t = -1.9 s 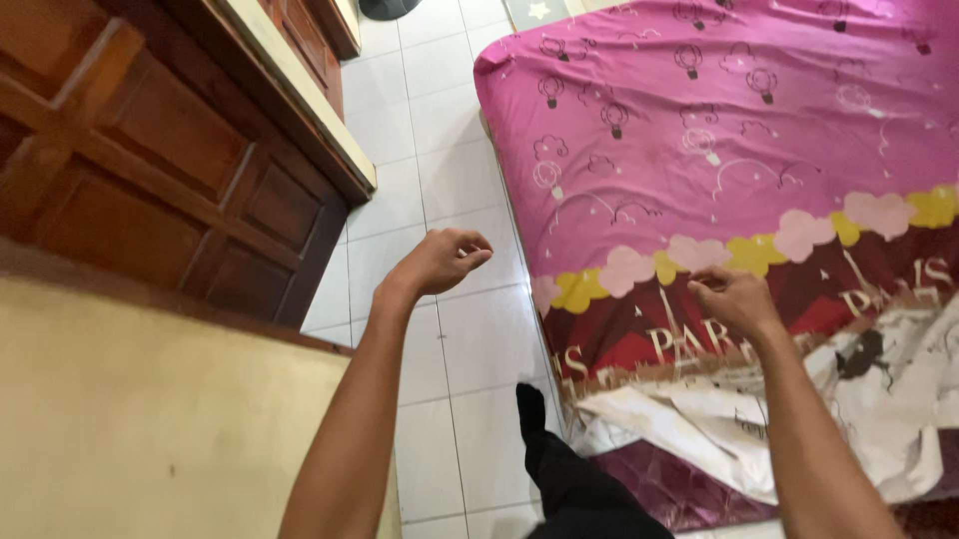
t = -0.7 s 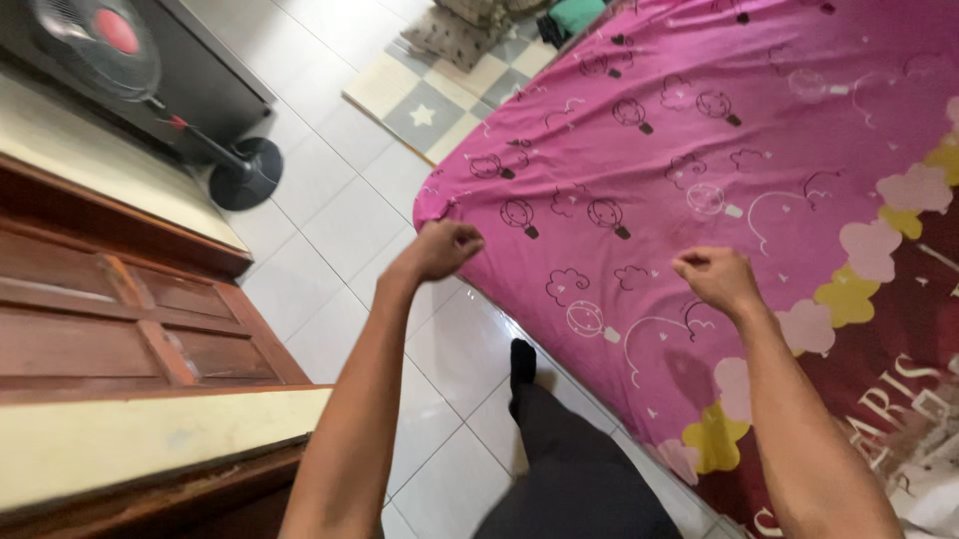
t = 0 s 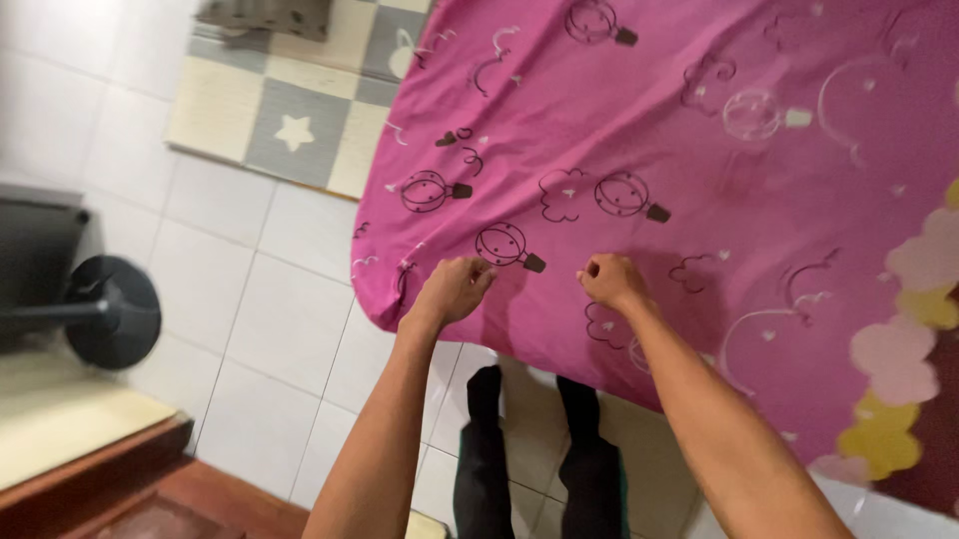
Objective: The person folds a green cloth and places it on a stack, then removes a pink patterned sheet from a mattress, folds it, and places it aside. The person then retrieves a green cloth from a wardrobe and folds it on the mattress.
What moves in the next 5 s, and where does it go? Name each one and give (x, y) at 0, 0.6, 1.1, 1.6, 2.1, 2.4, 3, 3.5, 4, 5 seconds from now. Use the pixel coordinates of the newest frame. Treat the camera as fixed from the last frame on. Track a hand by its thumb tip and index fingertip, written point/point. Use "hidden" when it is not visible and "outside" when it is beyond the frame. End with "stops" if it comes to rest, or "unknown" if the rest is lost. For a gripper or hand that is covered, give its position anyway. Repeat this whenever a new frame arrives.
pink patterned bed sheet: (719, 187) (625, 218) (642, 217) (657, 229) (696, 218) (714, 235) (751, 238) (753, 232) (744, 234) (712, 248)
left hand: (491, 266)/(490, 270) (505, 246)/(501, 251) (563, 262)/(552, 229) (565, 256)/(576, 242) (558, 208)/(565, 201) (570, 250)/(574, 212) (791, 338)/(799, 275) (745, 301)/(734, 294) (735, 310)/(727, 297) (704, 309)/(697, 307)
right hand: (579, 268)/(587, 267) (564, 269)/(569, 274) (582, 223)/(591, 230) (655, 298)/(668, 272) (765, 258)/(755, 249) (824, 350)/(849, 315) (897, 328)/(895, 315) (867, 377)/(849, 366) (838, 293)/(903, 277) (784, 280)/(791, 282)

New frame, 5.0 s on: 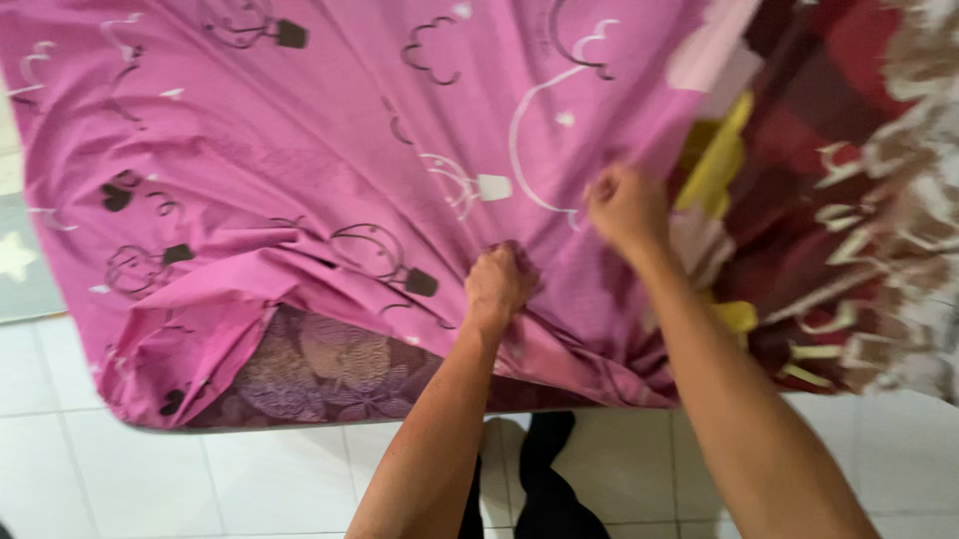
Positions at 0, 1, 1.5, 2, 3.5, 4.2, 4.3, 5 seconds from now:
pink patterned bed sheet: (524, 180) (577, 150) (599, 266) hidden hidden hidden hidden hidden
left hand: (521, 255)/(518, 256) (593, 247)/(564, 253) (545, 470)/(531, 473) unknown
right hand: (588, 189)/(599, 188) (595, 359)/(607, 354) (595, 478)/(645, 353) unknown

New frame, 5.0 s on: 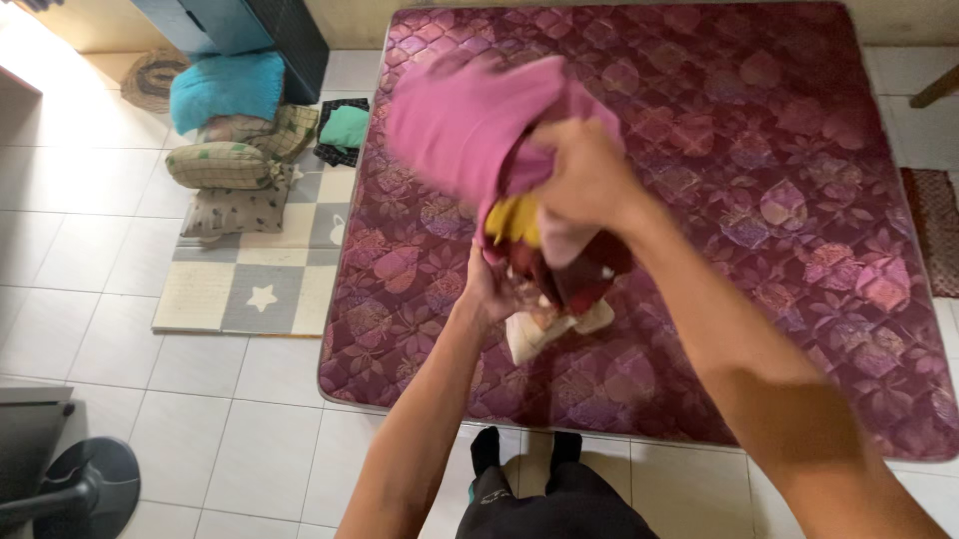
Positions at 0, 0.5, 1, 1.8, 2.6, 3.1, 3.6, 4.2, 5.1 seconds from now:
pink patterned bed sheet: (517, 187) (503, 273) (555, 215) (591, 299) (681, 240) (740, 256) (585, 265) (473, 231) (264, 102)
left hand: (474, 232)/(533, 245) (467, 218)/(511, 205) (453, 317)/(465, 315) (581, 258)/(577, 242) (689, 176)/(699, 174) (767, 148)/(746, 180) (554, 180)/(592, 212) (400, 158)/(448, 161) (224, 5)/(263, 33)
right hand: (548, 195)/(521, 171) (581, 180)/(560, 189) (619, 157)/(612, 150) (629, 191)/(617, 185) (745, 266)/(734, 244) (814, 334)/(815, 282) (659, 267)/(653, 242) (533, 272)/(533, 251) (312, 114)/(327, 112)

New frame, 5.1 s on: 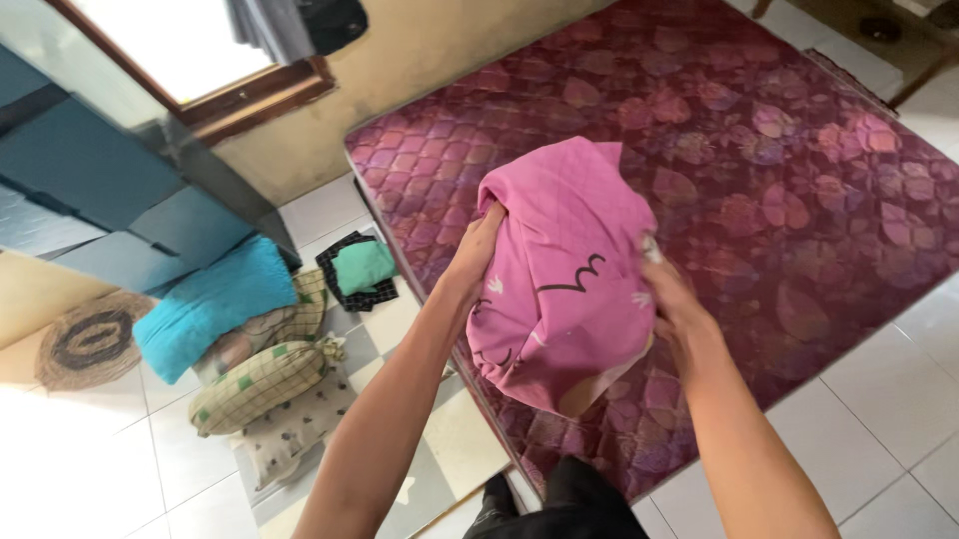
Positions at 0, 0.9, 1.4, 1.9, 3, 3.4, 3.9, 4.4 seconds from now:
pink patterned bed sheet: (562, 273) (402, 190) (364, 113) (366, 75) (393, 58) (403, 34) (404, 32) (422, 35)
left hand: (502, 201)/(524, 210) (343, 156)/(365, 173) (313, 66)/(325, 76) (321, 41)/(314, 52) (405, 52)/(403, 28) outside (356, 6)/outside (339, 20)/outside
right hand: (634, 252)/(615, 247) (457, 122)/(457, 144) (418, 78)/(417, 87) (443, 23)/(445, 45) outside outside outside outside

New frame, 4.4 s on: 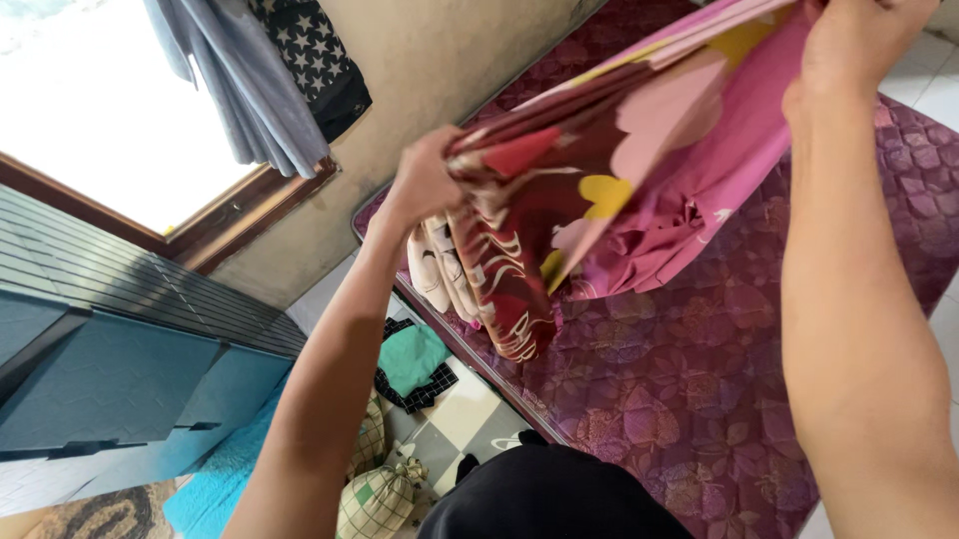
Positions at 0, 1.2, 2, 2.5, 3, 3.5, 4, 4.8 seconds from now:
pink patterned bed sheet: (592, 195) (581, 206) (552, 255) (570, 259) (550, 294) (612, 281) (585, 310) (578, 317)
left hand: (466, 190)/(468, 145) (310, 80)/(325, 64) (495, 140)/(500, 139) (562, 250)/(553, 240) (607, 211)/(618, 225) (546, 296)/(548, 297) (447, 306)/(451, 312) (491, 306)/(481, 305)
right hand: outside (931, 89)/(905, 96) (498, 271)/(535, 183) (624, 183)/(616, 173) (576, 265)/(597, 181) (763, 205)/(762, 194) (626, 266)/(633, 284) (593, 310)/(590, 311)

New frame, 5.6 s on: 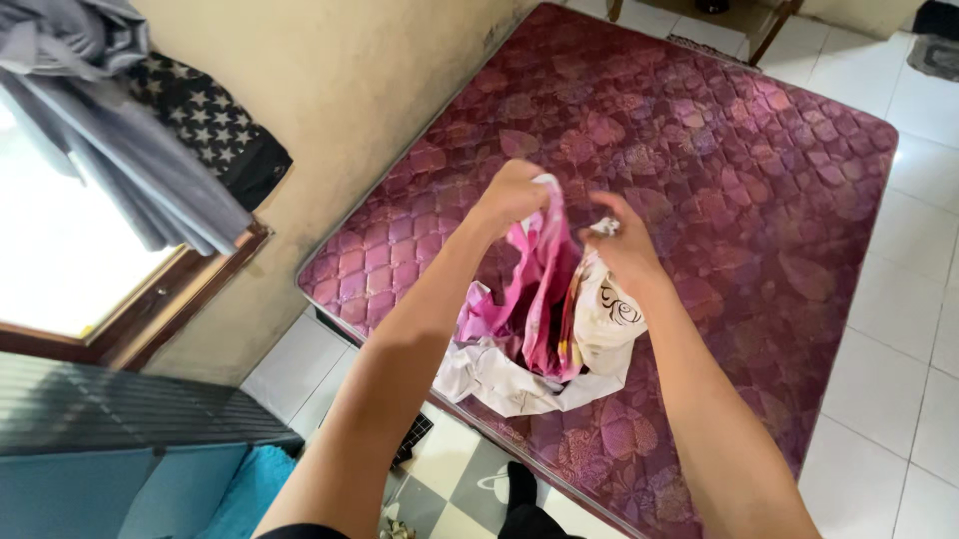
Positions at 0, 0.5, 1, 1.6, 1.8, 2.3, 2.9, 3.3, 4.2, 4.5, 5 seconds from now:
pink patterned bed sheet: (547, 314) (546, 318) (534, 335) (521, 344) (525, 334) (532, 337) (582, 314) (625, 307) (574, 344) (562, 356) (552, 364)
left hand: (543, 201)/(552, 198) (532, 198)/(524, 202) (568, 235)/(584, 231) (548, 217)/(572, 210) (557, 221)/(572, 204) (566, 213)/(570, 174) (562, 231)/(585, 215) (541, 208)/(576, 192) (579, 203)/(583, 209) (409, 155)/(383, 128) (339, 266)/(331, 270)
right hand: (583, 236)/(590, 199) (591, 232)/(589, 208) (603, 211)/(596, 208) (552, 262)/(550, 171) (548, 244)/(552, 184) (575, 228)/(578, 208) (706, 213)/(717, 190) (853, 194)/(854, 167) (780, 254)/(759, 220) (899, 281)/(877, 273) (780, 330)/(838, 300)

